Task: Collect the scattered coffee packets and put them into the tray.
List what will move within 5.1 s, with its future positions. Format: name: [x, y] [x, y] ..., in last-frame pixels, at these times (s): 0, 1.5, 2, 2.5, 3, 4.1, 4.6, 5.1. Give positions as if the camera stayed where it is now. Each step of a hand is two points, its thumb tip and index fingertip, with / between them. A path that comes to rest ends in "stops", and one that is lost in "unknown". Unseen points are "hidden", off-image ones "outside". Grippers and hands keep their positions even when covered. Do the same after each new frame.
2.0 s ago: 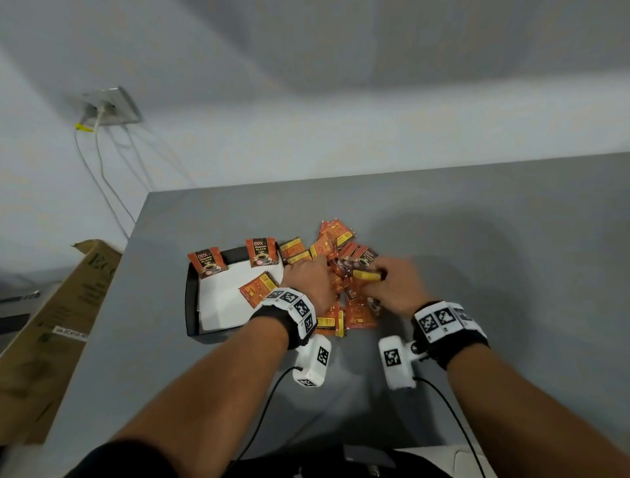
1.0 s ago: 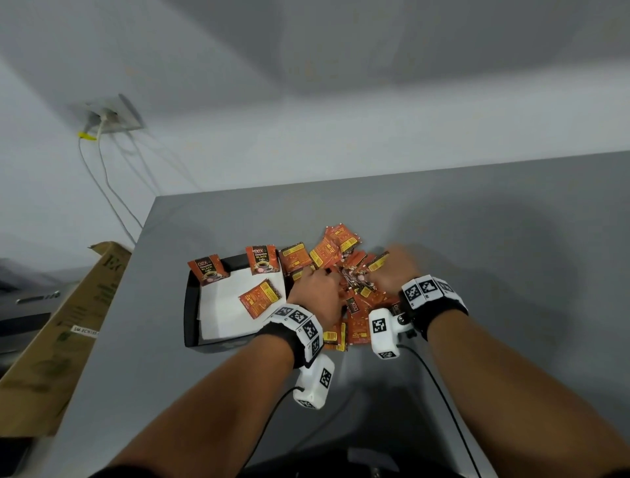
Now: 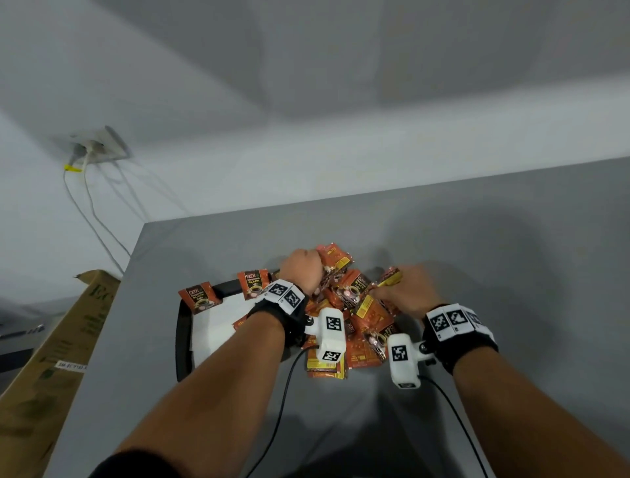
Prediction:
bunch of orange coffee packets: [390, 279] [392, 260] [379, 293] [376, 293] [384, 242] [343, 241] [241, 322] [238, 356]
bunch of orange coffee packets: hidden hidden hidden hidden [348, 276] [255, 274] [211, 342] [219, 361]
left hand: [307, 252]/[314, 264] [334, 271]/[317, 249] [334, 260]/[317, 253] [363, 288]/[347, 268] [345, 279]/[342, 271] [249, 290]/[257, 262] [199, 352]/[209, 326] [219, 379]/[220, 348]
right hand: [372, 294]/[378, 295] [371, 263]/[376, 260] [366, 319]/[374, 299] [367, 313]/[367, 302] [368, 251]/[380, 252] [328, 248]/[331, 247] [234, 339]/[233, 314] [238, 376]/[235, 346]

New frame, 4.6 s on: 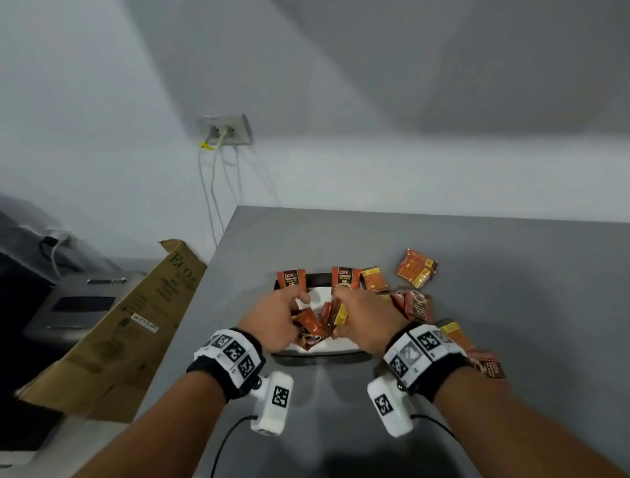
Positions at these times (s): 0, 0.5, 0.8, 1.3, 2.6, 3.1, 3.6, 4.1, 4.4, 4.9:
bunch of orange coffee packets: [337, 313] [326, 345] [322, 345] [311, 344] stops
bunch of orange coffee packets: [309, 325] [312, 345] [311, 343] hidden hidden hidden hidden hidden hidden hidden
bunch of orange coffee packets: hidden hidden hidden [448, 332] [422, 298] [479, 307] [448, 333] [487, 322] [491, 361] [491, 370]
bunch of orange coffee packets: hidden hidden hidden hidden hidden hidden hidden [446, 315] [457, 370] [440, 372]
left hand: [297, 332]/[310, 309] [313, 362]/[313, 333] [316, 363]/[313, 333] [404, 332]/[404, 325] [418, 338]/[429, 331] [441, 315]/[409, 287] [420, 315]/[407, 284] [453, 330]/[446, 315] [453, 393]/[449, 349] [444, 382]/[443, 364]
right hand: [333, 328]/[333, 304] [331, 364]/[327, 335] [333, 367]/[327, 330] [446, 331]/[452, 333] [416, 319]/[421, 299] [460, 327]/[468, 323] [443, 349]/[456, 318] [462, 343]/[471, 339] [473, 381]/[482, 376] [480, 394]/[503, 367]

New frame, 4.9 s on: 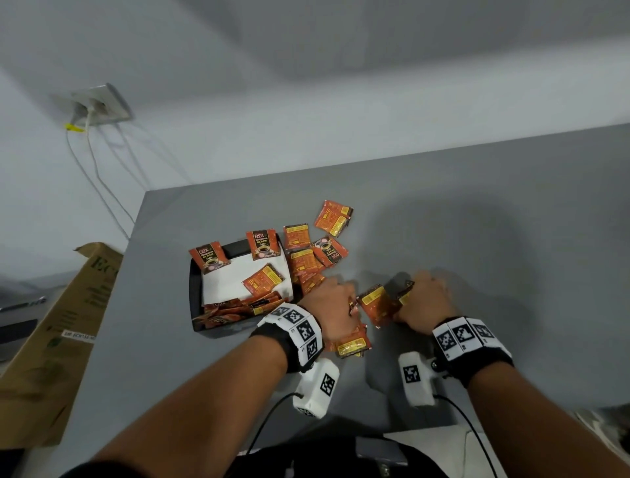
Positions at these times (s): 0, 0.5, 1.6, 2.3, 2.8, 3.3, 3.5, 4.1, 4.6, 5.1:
bunch of orange coffee packets: [404, 293] [372, 298] [247, 280] [253, 300] [254, 299] [245, 301] [252, 296] [232, 298] stops
bunch of orange coffee packets: [354, 306] [349, 320] [224, 285] hidden hidden hidden hidden hidden hidden hidden
bunch of orange coffee packets: [329, 250] [329, 250] [329, 250] [329, 250] [329, 250] [329, 250] [332, 248] [341, 242] [349, 237] [338, 233]
left hand: [357, 314]/[357, 298] [351, 339]/[346, 306] [213, 292]/[217, 281] [254, 314]/[250, 295] [256, 310]/[248, 291] [256, 319]/[239, 279] [258, 311]/[247, 281] [329, 263]/[324, 258] [324, 262]/[323, 244] [316, 249]/[317, 249]
right hand: [396, 315]/[414, 288] [368, 311]/[382, 288] [264, 281]/[243, 271] [250, 278]/[250, 271] [257, 275]/[251, 266] [251, 279]/[251, 284] [287, 243]/[282, 246] [335, 252]/[340, 244] [346, 246]/[347, 242] [339, 226]/[341, 230]

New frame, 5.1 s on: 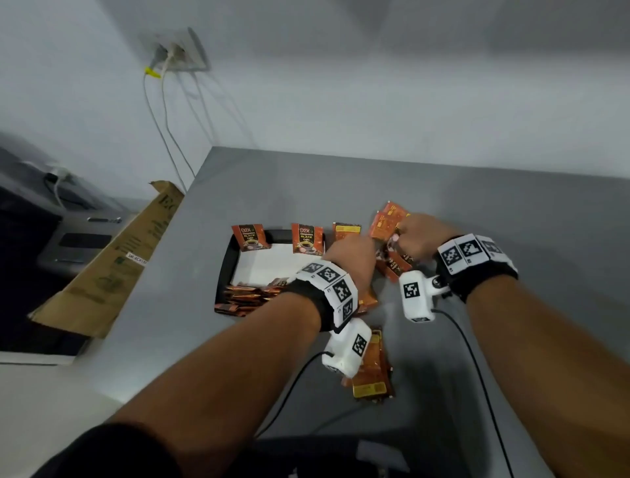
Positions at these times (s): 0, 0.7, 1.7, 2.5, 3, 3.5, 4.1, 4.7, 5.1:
orange coffee packet with yellow stripe: [346, 232] hidden hidden [407, 248] [407, 249] [390, 259] [367, 272] [258, 235] [257, 266]
bunch of orange coffee packets: [393, 246] [385, 223] [401, 219] [417, 222] [456, 233] [426, 267] [365, 356] [348, 314] [271, 271]
left hand: [360, 263]/[361, 263] [375, 249]/[353, 227] [373, 255]/[367, 222] [401, 259]/[402, 240] [397, 256]/[405, 238] [356, 317]/[353, 302] [363, 286]/[367, 266] [260, 245]/[260, 237] [251, 275]/[259, 266]
right hand: [396, 240]/[397, 244] [389, 241]/[390, 216] [400, 239]/[408, 220] [413, 238]/[423, 236] [447, 250]/[446, 244] [415, 285]/[416, 283] [363, 377]/[363, 333] [357, 327]/[359, 314] [277, 277]/[277, 272]

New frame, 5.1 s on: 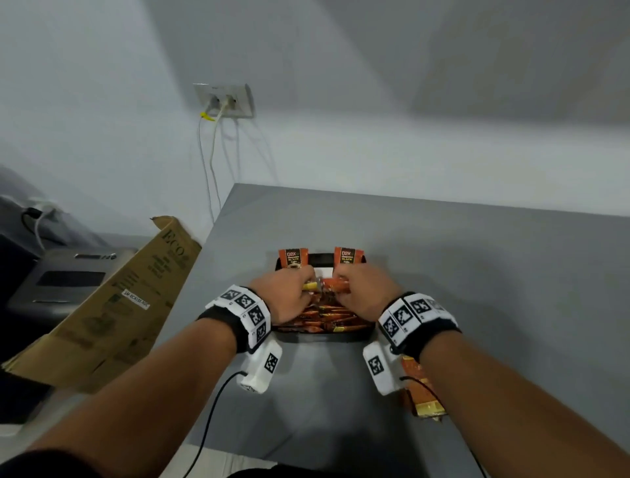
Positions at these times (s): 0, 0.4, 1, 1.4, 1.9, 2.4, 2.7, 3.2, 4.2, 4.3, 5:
bunch of orange coffee packets: [335, 286] [321, 304] [320, 303] [321, 304] [320, 304] [322, 305] hidden hidden hidden hidden hidden
orange coffee packet with yellow stripe: hidden hidden hidden hidden hidden hidden [394, 316] [434, 324] [458, 320] [458, 323] [479, 330]
left hand: [311, 293]/[314, 285] [323, 356]/[321, 300] [321, 343]/[317, 293] [321, 341]/[317, 291] [323, 342]/[319, 286] [331, 314]/[322, 279] [360, 286]/[363, 281] [419, 380]/[423, 368] [425, 403]/[441, 357] [424, 402]/[441, 362] [422, 404]/[455, 376]
right hand: [335, 293]/[336, 288] [317, 342]/[326, 296] [319, 299]/[324, 295] [321, 306]/[324, 297] [314, 311]/[325, 298] [328, 291]/[334, 281] [397, 288]/[395, 273] [451, 334]/[435, 310] [448, 329]/[459, 330] [448, 332]/[456, 329] [462, 336]/[474, 335]

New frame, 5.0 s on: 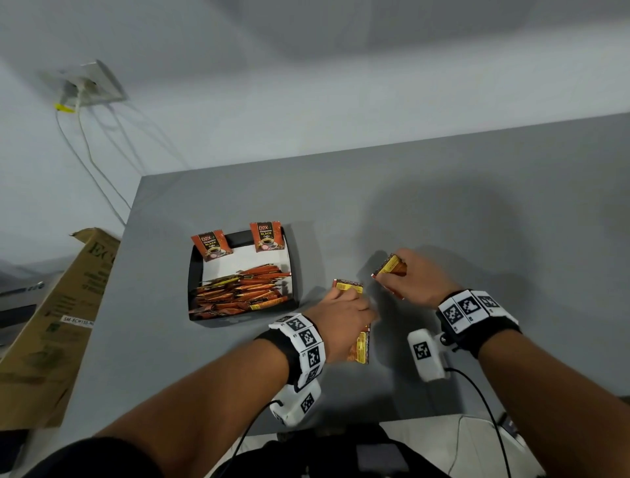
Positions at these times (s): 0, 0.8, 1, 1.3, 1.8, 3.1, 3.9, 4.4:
orange coffee packet with yellow stripe: [390, 267] [345, 286] [351, 284] [270, 234] hidden hidden hidden hidden
small stack of orange coffee packets: [356, 330] [278, 307] [224, 264] [208, 250] hidden hidden hidden hidden
left hand: [351, 348]/[378, 314] [280, 314]/[295, 298] [237, 271]/[250, 258] [222, 253]/[215, 235] [218, 271]/[227, 273] [200, 241]/[214, 223] [231, 328]/[235, 262] [246, 317]/[235, 278]
right hand: [378, 276]/[390, 273] [342, 299]/[337, 268] [353, 292]/[353, 278] [273, 243]/[272, 235] [247, 259]/[249, 262] [269, 227]/[271, 226] [258, 319]/[247, 271] [246, 320]/[244, 276]

